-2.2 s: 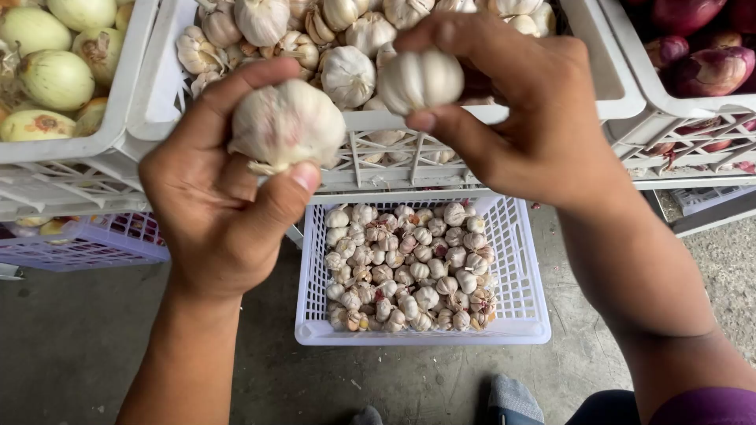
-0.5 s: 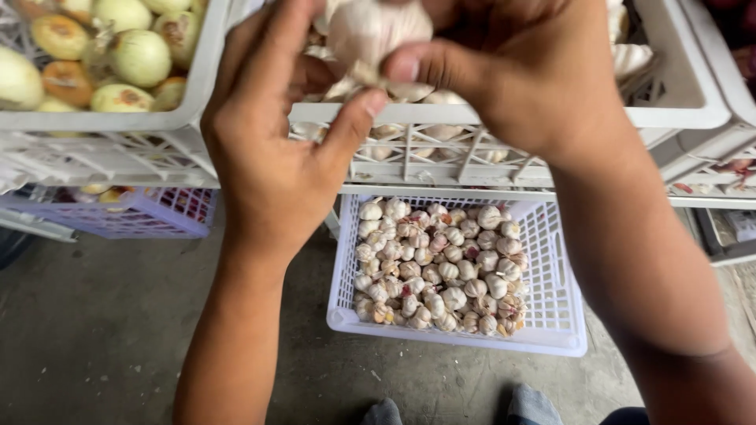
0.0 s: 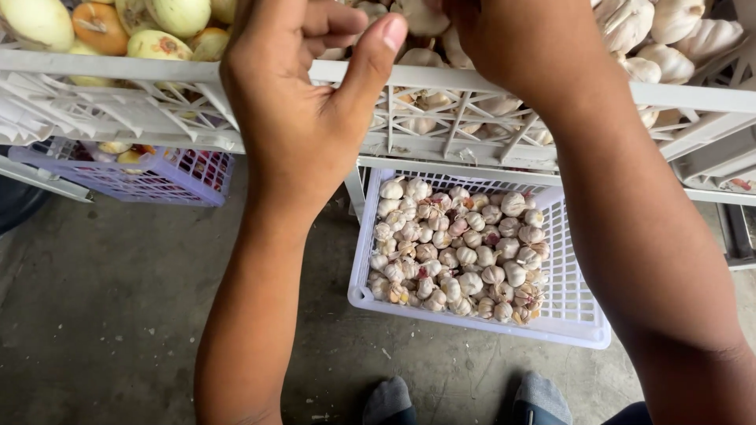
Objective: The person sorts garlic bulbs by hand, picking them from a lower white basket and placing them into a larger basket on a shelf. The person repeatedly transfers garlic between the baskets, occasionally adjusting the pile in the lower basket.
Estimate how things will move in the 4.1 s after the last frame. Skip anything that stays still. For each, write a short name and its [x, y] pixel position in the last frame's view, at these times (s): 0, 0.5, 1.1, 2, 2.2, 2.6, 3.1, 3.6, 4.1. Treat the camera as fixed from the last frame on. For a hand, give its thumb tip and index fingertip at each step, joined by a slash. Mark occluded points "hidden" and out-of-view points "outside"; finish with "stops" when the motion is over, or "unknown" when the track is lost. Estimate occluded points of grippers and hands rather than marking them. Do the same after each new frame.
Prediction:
ridged garlic bulb: hidden hidden hidden hidden hidden hidden hidden [423, 241] [452, 231]
white garlic bulb: hidden hidden hidden hidden hidden hidden hidden [468, 234] [478, 249]
left hand: [394, 23]/[356, 19] [429, 78]/[397, 26] [518, 280]/[524, 213] [426, 237]/[432, 219] [392, 241]/[400, 232] [391, 256]/[398, 249] [385, 267]/[383, 264] [421, 255]/[425, 233] [445, 245]/[470, 216]

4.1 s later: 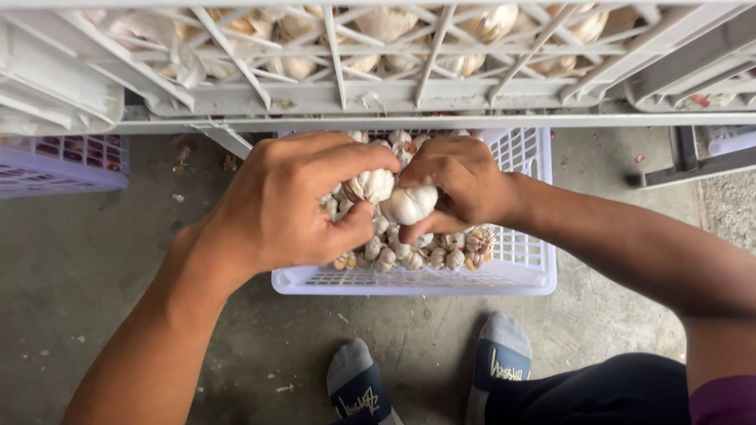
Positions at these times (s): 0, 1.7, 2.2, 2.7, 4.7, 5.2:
ridged garlic bulb: [372, 184] outside outside outside hidden hidden

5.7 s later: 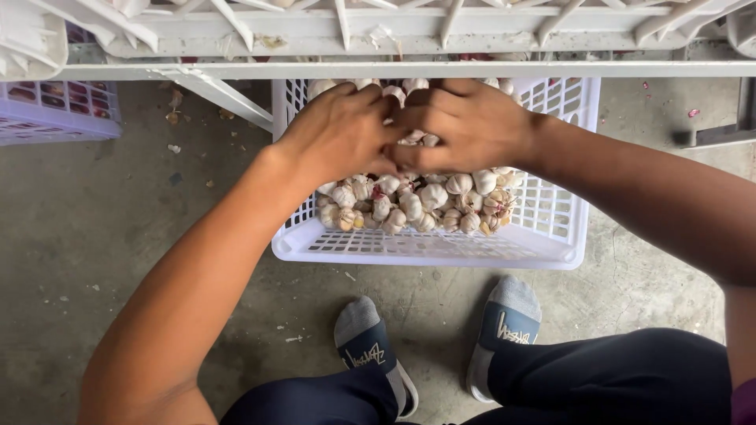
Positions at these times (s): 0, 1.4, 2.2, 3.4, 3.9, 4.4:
large garlic bulb with stem: hidden [349, 131] [381, 177] outside outside outside
left hand: [399, 172]/[396, 130] [337, 136]/[358, 102] [340, 141]/[381, 124] unknown
right hand: [398, 156]/[399, 150] [396, 143]/[362, 132] [434, 212]/[444, 180] outside unknown

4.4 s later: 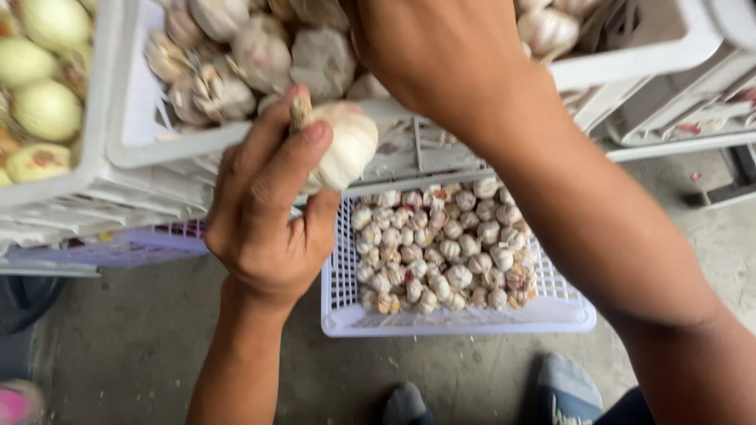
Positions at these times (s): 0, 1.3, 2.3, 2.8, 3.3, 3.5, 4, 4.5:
large garlic bulb with stem: [340, 144] hidden outside stops
left hand: [335, 148]/[312, 124] [380, 158]/[345, 138] [386, 163]/[362, 129] [391, 215]/[374, 201] [395, 248]/[380, 244] [397, 253]/[383, 248] [398, 281]/[400, 243] [387, 284]/[396, 251]

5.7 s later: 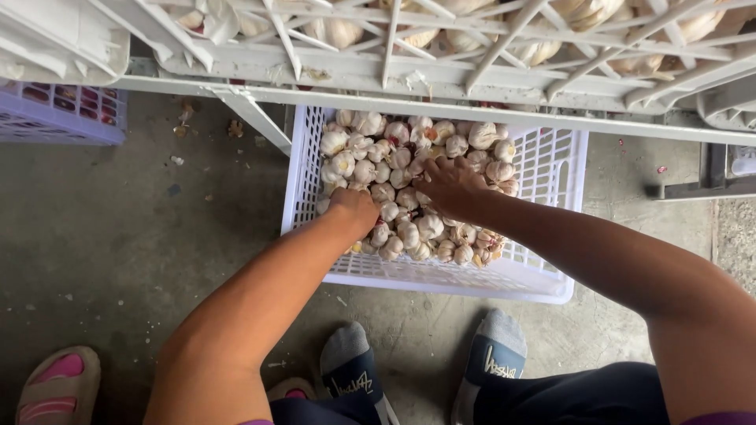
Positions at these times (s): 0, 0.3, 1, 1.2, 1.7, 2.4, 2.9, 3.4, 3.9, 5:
papery white garlic bulb: hidden hidden [381, 207] [385, 210] [417, 225] outside outside outside outside outside
cream garlic bulb: hidden hidden [411, 199] [417, 199] [486, 229] outside outside outside outside outside
left hand: [360, 221]/[369, 211] [358, 214]/[364, 206] [377, 225]/[377, 189] [379, 234]/[377, 196] [488, 333]/[510, 172] unknown
right hand: [432, 211]/[413, 185] [431, 211]/[409, 190] [412, 216]/[405, 184] [414, 216]/[416, 185] [589, 320]/[536, 207] unknown

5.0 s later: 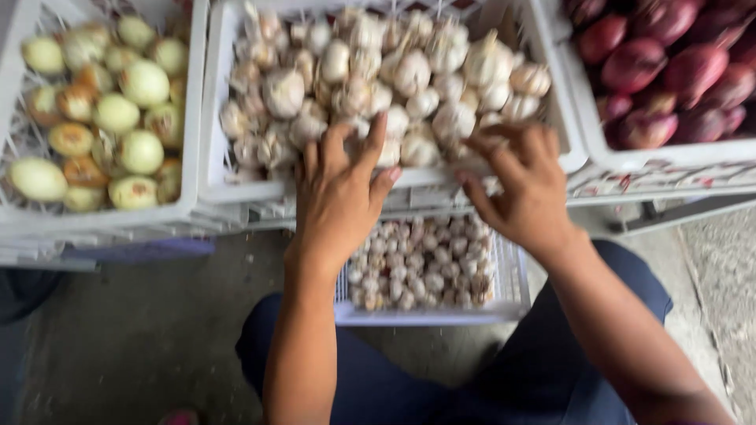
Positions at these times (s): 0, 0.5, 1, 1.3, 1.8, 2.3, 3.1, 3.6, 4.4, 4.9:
white garlic bulb: hidden hidden hidden hidden hidden hidden hidden [393, 283] [389, 294] [379, 315]
off-white garlic bulb: hidden hidden hidden hidden hidden hidden hidden [440, 287] [418, 279] [412, 287]
left hand: [395, 181]/[383, 131] [386, 253]/[394, 237] [368, 290]/[376, 278] [368, 288]/[386, 272] [373, 296]/[379, 277] [373, 315]/[381, 298] [394, 300]/[402, 291] [387, 294]/[390, 292] [385, 300]/[388, 281] [374, 325]/[383, 305]
right hand: [466, 176]/[471, 145] [403, 273]/[400, 268] [415, 294]/[406, 285] [423, 283]/[416, 276] [433, 279]/[418, 266] [448, 290]/[425, 271] [456, 295]/[424, 277] [449, 293]/[430, 276] [417, 287]/[405, 277] [416, 298]/[397, 289]

